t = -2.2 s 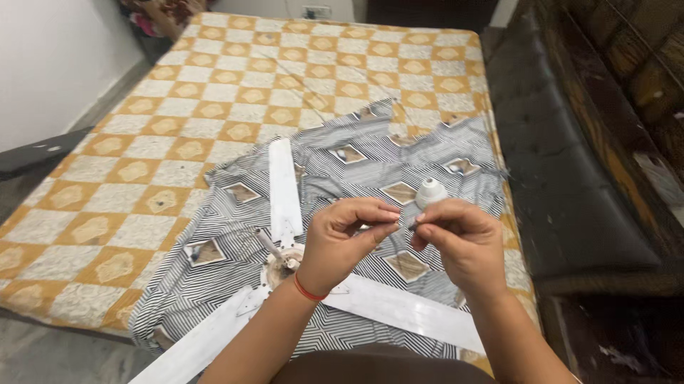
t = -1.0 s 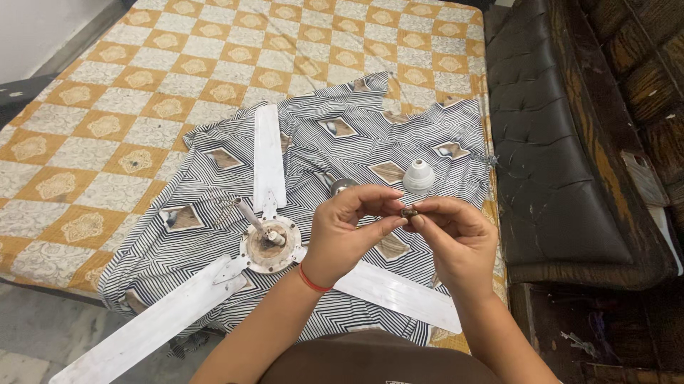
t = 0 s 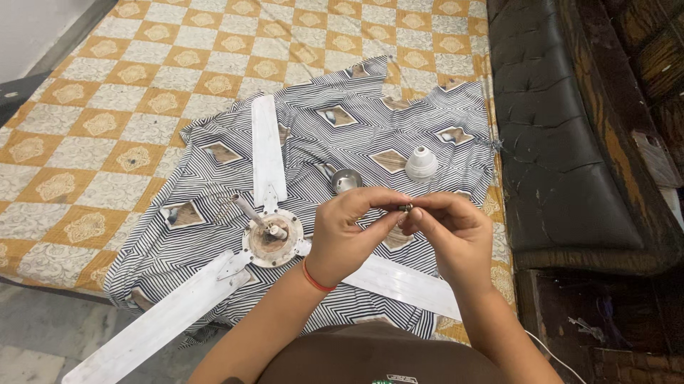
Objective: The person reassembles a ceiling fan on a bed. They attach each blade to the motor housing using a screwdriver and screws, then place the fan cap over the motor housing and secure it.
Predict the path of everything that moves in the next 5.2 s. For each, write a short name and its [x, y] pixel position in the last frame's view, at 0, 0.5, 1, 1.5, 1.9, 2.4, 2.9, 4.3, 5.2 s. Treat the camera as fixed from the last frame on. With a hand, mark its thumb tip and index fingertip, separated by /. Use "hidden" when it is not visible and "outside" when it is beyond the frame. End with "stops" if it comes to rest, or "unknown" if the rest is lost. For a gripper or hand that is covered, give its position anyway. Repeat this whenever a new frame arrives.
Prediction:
small metal screw with washer: [406, 207] [405, 208] [406, 218] [372, 218] [345, 253] [355, 237] stops
white fan blade: [395, 282] [395, 282] [395, 282] [395, 282] [378, 282] [376, 274] [373, 275] [368, 273] [390, 264]
left hand: [401, 215]/[405, 197] [402, 216]/[407, 197] [402, 223]/[410, 191] [354, 261]/[348, 240] [350, 271]/[344, 247] [351, 263]/[345, 243] [346, 257]/[342, 240] [342, 247]/[340, 235] [341, 248]/[340, 235]
right hand: [416, 215]/[414, 203] [414, 214]/[410, 208] [416, 222]/[410, 210] [379, 222]/[376, 217] [353, 254]/[351, 252] [352, 238]/[356, 236] stops

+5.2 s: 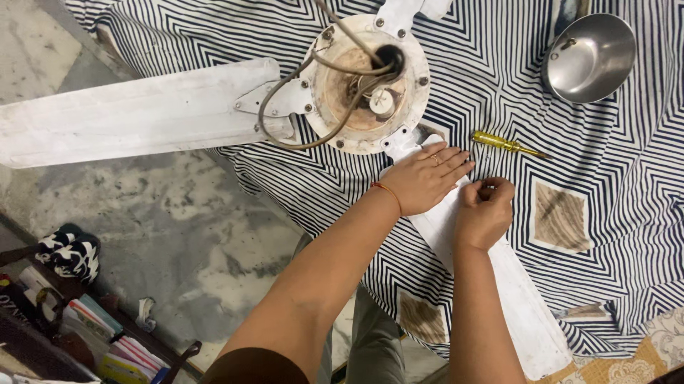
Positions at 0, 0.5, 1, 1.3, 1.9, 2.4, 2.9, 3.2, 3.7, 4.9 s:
small metal screw with washer: [488, 187] [487, 188] [455, 158] [433, 138] [418, 133] [411, 130] [412, 124] hidden hidden hidden
white fan blade: [498, 267] [503, 270] [460, 244] [459, 242] [457, 240] [453, 236] [452, 237] [456, 239] [463, 245] [463, 242]
left hand: [449, 186]/[467, 162] [450, 186]/[466, 164] [452, 185]/[464, 162] [448, 185]/[451, 175] [450, 179]/[452, 166] [449, 178]/[454, 165] [450, 179]/[457, 167] [451, 179]/[459, 166] [443, 182]/[443, 179] [444, 178]/[447, 175]
right hand: [476, 183]/[488, 185] [475, 185]/[487, 187] [496, 173]/[504, 170] [435, 139]/[439, 131] [424, 133]/[429, 125] [417, 133]/[419, 124] [414, 126]/[425, 125] [419, 128]/[423, 126] [410, 129]/[428, 132] [412, 125]/[427, 128]

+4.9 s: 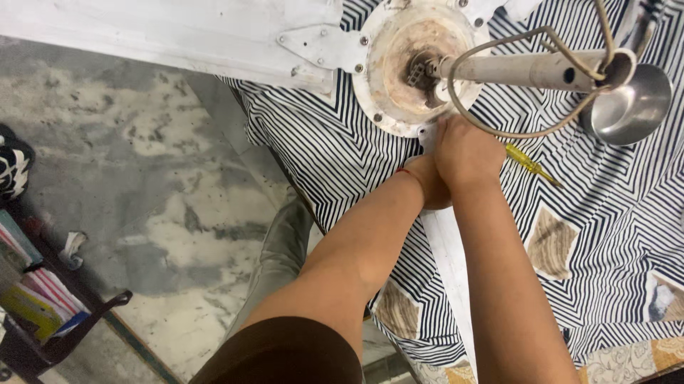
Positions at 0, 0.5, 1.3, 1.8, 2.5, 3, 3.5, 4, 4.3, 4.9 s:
yellow screwdriver: [530, 164] [530, 164] [567, 166] [485, 128] [479, 124] [471, 127] [460, 129] [462, 129] [460, 128] [464, 134]
white fan blade: [450, 256] [449, 254] [471, 263] [466, 263] [467, 264] [461, 266] [457, 270] [456, 269] [456, 271] [463, 280]
left hand: [452, 189]/[454, 187] [453, 188]/[457, 183] [470, 189]/[486, 173] [472, 187]/[481, 177] [469, 186]/[482, 178] [465, 187]/[483, 176] [463, 194]/[479, 180] [462, 194]/[479, 180] [460, 195]/[478, 180] [459, 200]/[476, 182]
right hand: [443, 125]/[454, 133] [450, 123]/[462, 119] [552, 159]/[578, 155] [482, 129]/[505, 123] [479, 126]/[502, 114] [470, 131]/[491, 127] [460, 127]/[493, 116] [464, 124]/[499, 118] [470, 124]/[515, 124] [470, 140]/[508, 127]

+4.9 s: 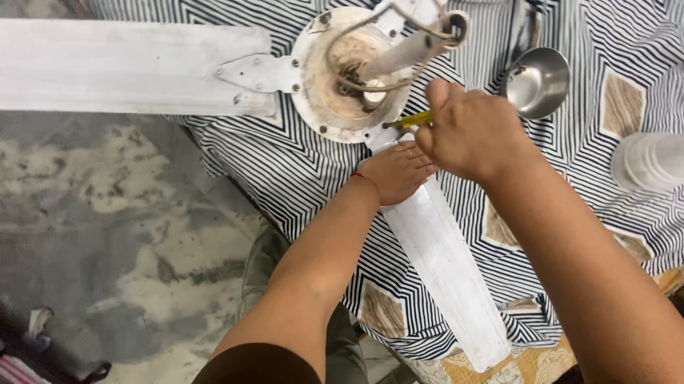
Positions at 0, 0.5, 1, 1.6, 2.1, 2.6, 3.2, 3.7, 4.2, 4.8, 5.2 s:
yellow screwdriver: [415, 119] [409, 123] [413, 116] [412, 110] [399, 112] [394, 113] [396, 111] [404, 107] [394, 110] stops
white fan blade: [441, 254] [436, 250] [439, 243] [439, 238] [440, 238] [437, 244] [440, 242] [436, 238] stops
left hand: [425, 181]/[437, 163] [423, 182]/[436, 165] [414, 188]/[421, 155] [407, 188]/[423, 152] [406, 184]/[422, 149] [405, 184]/[419, 148] stops
right hand: [421, 124]/[451, 108] [416, 114]/[447, 128] [425, 116]/[452, 117] [427, 105]/[440, 99] [409, 105]/[424, 98] [400, 111]/[418, 91] [403, 107]/[433, 98] [428, 101]/[426, 87] [398, 97]/[428, 98] [403, 115]/[419, 102] [399, 101]/[430, 95]

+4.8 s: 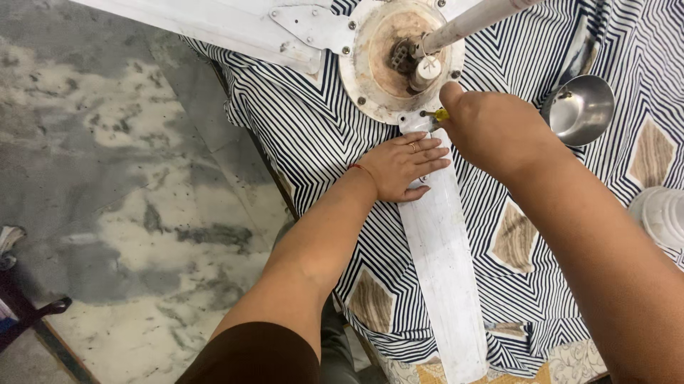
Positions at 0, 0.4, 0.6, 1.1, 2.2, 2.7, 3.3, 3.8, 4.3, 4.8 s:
small metal screw with washer: [564, 95] [564, 95] [564, 95] [564, 95] [564, 95] hidden hidden [494, 245] hidden hidden
yellow screwdriver: [440, 114] [440, 112] [446, 112] [439, 119] [452, 202] stops
white fan blade: [441, 254] [440, 250] [443, 251] [455, 252] [508, 229] [496, 207] [500, 206] [521, 211] hidden hidden
left hand: [425, 188]/[444, 158] [424, 188]/[444, 158] [424, 189]/[444, 159] [422, 190]/[441, 159] [421, 187]/[447, 163] [416, 187]/[445, 162] [415, 185]/[445, 162] [417, 185]/[448, 162] [378, 232]/[415, 214] [388, 281]/[416, 238]
right hand: [446, 121]/[464, 112] [446, 106]/[476, 109] [456, 99]/[483, 114] [439, 125]/[461, 140] [528, 184]/[533, 180] [544, 114]/[563, 103] [542, 116]/[547, 108] [481, 250]/[484, 243] [444, 363]/[459, 361] outside

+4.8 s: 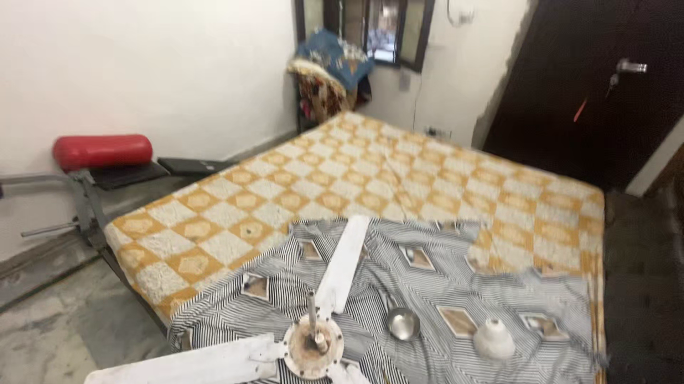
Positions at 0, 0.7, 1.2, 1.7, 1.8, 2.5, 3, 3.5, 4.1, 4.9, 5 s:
small metal screw with washer: hidden hidden hidden [383, 335] [398, 349] [395, 351] [390, 350] [394, 347] [393, 350] [385, 354] [378, 350]
left hand: [342, 361]/[342, 343] [342, 335]/[345, 326] [329, 317]/[333, 307] [357, 353]/[360, 327] [366, 364]/[368, 336] [385, 360]/[385, 338] [386, 360]/[387, 336] [390, 363]/[391, 336] [389, 364]/[395, 343] [383, 365]/[389, 346] [376, 360]/[381, 340]
right hand: outside/[421, 374] [361, 343]/[360, 330] [337, 322]/[342, 311] [396, 360]/[396, 343] [416, 372]/[414, 355] [415, 373]/[428, 353] [408, 370]/[420, 356] [412, 369]/[424, 356] [413, 373]/[427, 358] [415, 367]/[421, 352] [405, 360]/[410, 344]

